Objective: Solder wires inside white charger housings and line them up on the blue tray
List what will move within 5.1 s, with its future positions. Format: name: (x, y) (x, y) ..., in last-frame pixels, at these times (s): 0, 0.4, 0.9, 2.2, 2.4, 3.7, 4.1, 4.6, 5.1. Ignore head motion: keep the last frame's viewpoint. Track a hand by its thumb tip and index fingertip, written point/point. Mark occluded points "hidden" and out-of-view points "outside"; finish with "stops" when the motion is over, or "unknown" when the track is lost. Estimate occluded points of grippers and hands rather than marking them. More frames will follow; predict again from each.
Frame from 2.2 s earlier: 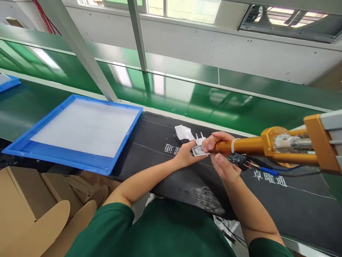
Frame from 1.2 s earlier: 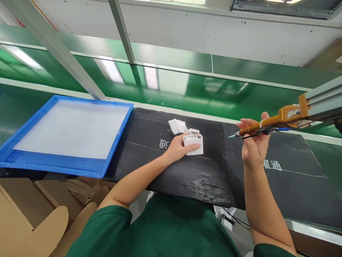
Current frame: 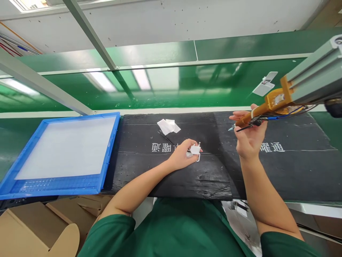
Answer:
orange and silver pneumatic dispensing tool: (278, 101) (275, 99) (270, 100) (267, 101) (267, 100) (272, 98) (262, 99) (255, 99) (260, 97)
white charger housing: (194, 152) (195, 155) (193, 156) (194, 156) (194, 156) (126, 124) (127, 127) stops
white charger housing: (263, 87) (263, 87) (263, 87) (263, 87) (263, 87) (263, 87) (263, 87) (216, 98) (207, 146)
left hand: (197, 155)/(198, 148) (196, 157)/(204, 144) (202, 162)/(201, 154) (199, 160)/(196, 151) (198, 160)/(195, 150) (133, 121)/(114, 117) (179, 99)/(167, 84) (188, 105)/(178, 85) (200, 145)/(206, 129)
right hand: (234, 128)/(249, 111) (235, 127)/(244, 117) (232, 127)/(242, 116) (232, 127)/(241, 116) (232, 127)/(242, 115) (241, 123)/(246, 114) (242, 123)/(241, 117) (237, 123)/(237, 117) (238, 126)/(238, 118)

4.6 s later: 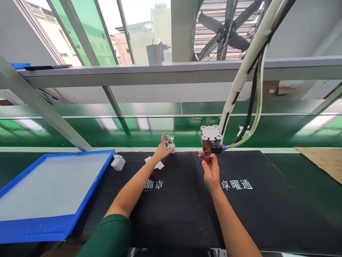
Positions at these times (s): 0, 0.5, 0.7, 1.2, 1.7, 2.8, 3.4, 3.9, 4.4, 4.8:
orange and silver pneumatic dispensing tool: (209, 145) (200, 146) (190, 148) (171, 154) (168, 155) (156, 159) (168, 158) (198, 143) (204, 140) (201, 135)
white charger housing: (170, 144) (171, 174) (166, 173) (168, 174) (167, 174) (166, 176) (162, 171) (164, 175) (168, 174) (163, 171)
left hand: (172, 147)/(164, 132) (180, 183)/(183, 167) (174, 181)/(176, 167) (178, 181)/(176, 175) (179, 181)/(178, 170) (181, 183)/(181, 173) (176, 177)/(175, 168) (174, 178)/(175, 173) (177, 184)/(177, 172) (173, 177)/(172, 169)
right hand: (201, 162)/(202, 157) (198, 163)/(198, 157) (192, 166)/(190, 157) (171, 175)/(175, 158) (173, 172)/(176, 159) (165, 176)/(168, 160) (176, 174)/(176, 160) (198, 161)/(200, 151) (204, 157)/(210, 147) (205, 160)/(215, 151)

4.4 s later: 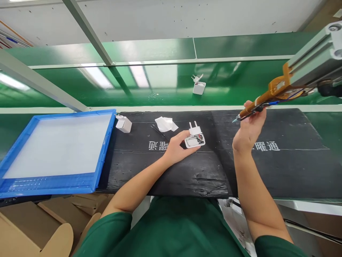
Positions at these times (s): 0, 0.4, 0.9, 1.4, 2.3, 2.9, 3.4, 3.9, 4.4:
orange and silver pneumatic dispensing tool: (281, 86) (291, 69) stops
white charger housing: (194, 139) (192, 135) (170, 120) (170, 120) (178, 125) (160, 128) (163, 130) (167, 134) (168, 134)
white charger housing: (199, 87) (199, 87) (199, 87) (199, 87) (199, 87) (199, 87) (127, 87) (147, 100) (186, 129)
black tweezers: (160, 133) (160, 133) (173, 136) (193, 140) (191, 140) (184, 146) stops
left hand: (199, 146)/(197, 133) (194, 139)/(193, 130) (176, 123)/(171, 115) (175, 123)/(169, 114) (182, 129)/(177, 119) (163, 134)/(162, 127) (164, 137)/(163, 132) (170, 140)/(166, 137) (173, 137)/(174, 131)
right hand: (245, 117)/(257, 101) (241, 120)/(265, 108) (166, 144)/(165, 137) (203, 142)/(198, 139) (200, 143)/(193, 140) (191, 139)/(188, 138) (137, 93)/(139, 83) (166, 105)/(167, 100) (191, 132)/(193, 126)

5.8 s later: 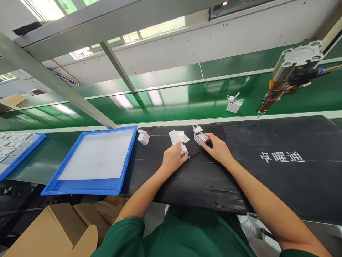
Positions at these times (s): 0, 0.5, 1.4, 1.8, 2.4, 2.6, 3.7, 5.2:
orange and silver pneumatic dispensing tool: (277, 87) (277, 87) (277, 87) (277, 87) (277, 87) (277, 87) (209, 114) (214, 128)
white charger housing: (183, 150) (153, 135) (152, 138) stops
white charger housing: (200, 138) (200, 142) (194, 144) (182, 139) (184, 142) (188, 146) (182, 141) (182, 148)
white charger housing: (234, 106) (234, 106) (234, 106) (198, 108) (199, 131) stops
left hand: (185, 152)/(182, 145) (159, 134)/(147, 126) (201, 150)/(197, 136) (192, 142)/(190, 131) (197, 146)/(195, 138) (201, 150)/(200, 141) (197, 146)/(196, 141) (204, 150)/(200, 143)
right hand: (202, 144)/(203, 137) (197, 150)/(197, 138) (197, 153)/(196, 136) (200, 111)/(204, 102) (212, 132)/(216, 127) (269, 108)/(283, 97) (195, 136)/(197, 121) (196, 154)/(198, 128)

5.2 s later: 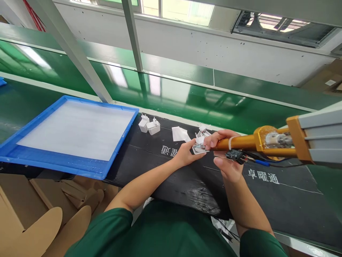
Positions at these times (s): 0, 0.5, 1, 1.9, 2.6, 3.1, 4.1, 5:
orange and silver pneumatic dispensing tool: (274, 141) (268, 131) (267, 125) (262, 123) (264, 122) (260, 121) (261, 121) (262, 117)
white charger housing: (199, 148) (191, 141) (192, 142) (187, 143) (187, 143) (189, 147) (187, 145) (167, 131)
left hand: (206, 154)/(203, 146) (194, 139)/(191, 139) (194, 143)/(191, 140) (186, 143)/(191, 135) (189, 147)/(188, 141) (193, 149)/(190, 145) (188, 149)/(184, 139) (177, 132)/(168, 118)
right hand: (214, 158)/(221, 133) (220, 149)/(223, 133) (222, 144)/(224, 129) (223, 141)/(225, 128) (226, 139)/(223, 127) (224, 139)/(223, 127) (226, 137)/(221, 126) (228, 134)/(225, 124)

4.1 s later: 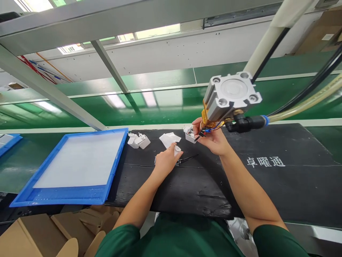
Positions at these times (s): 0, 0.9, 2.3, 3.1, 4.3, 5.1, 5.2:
orange and silver pneumatic dispensing tool: (209, 116) (215, 110) (213, 115) (218, 118) (223, 126) (237, 103) (244, 103)
white charger housing: (177, 150) (152, 143) (149, 145) stops
white charger housing: (190, 135) (190, 135) (188, 146) (187, 142) hidden (184, 146) (185, 146)
left hand: (181, 153)/(175, 145) (164, 140)/(152, 130) (192, 153)/(188, 144) (193, 148)/(189, 140) unknown
right hand: (195, 137)/(192, 126) (199, 132)/(198, 123) (197, 140)/(193, 124) (188, 140)/(189, 126) (187, 153)/(190, 131) (210, 130)/(211, 117) (217, 130)/(219, 114)

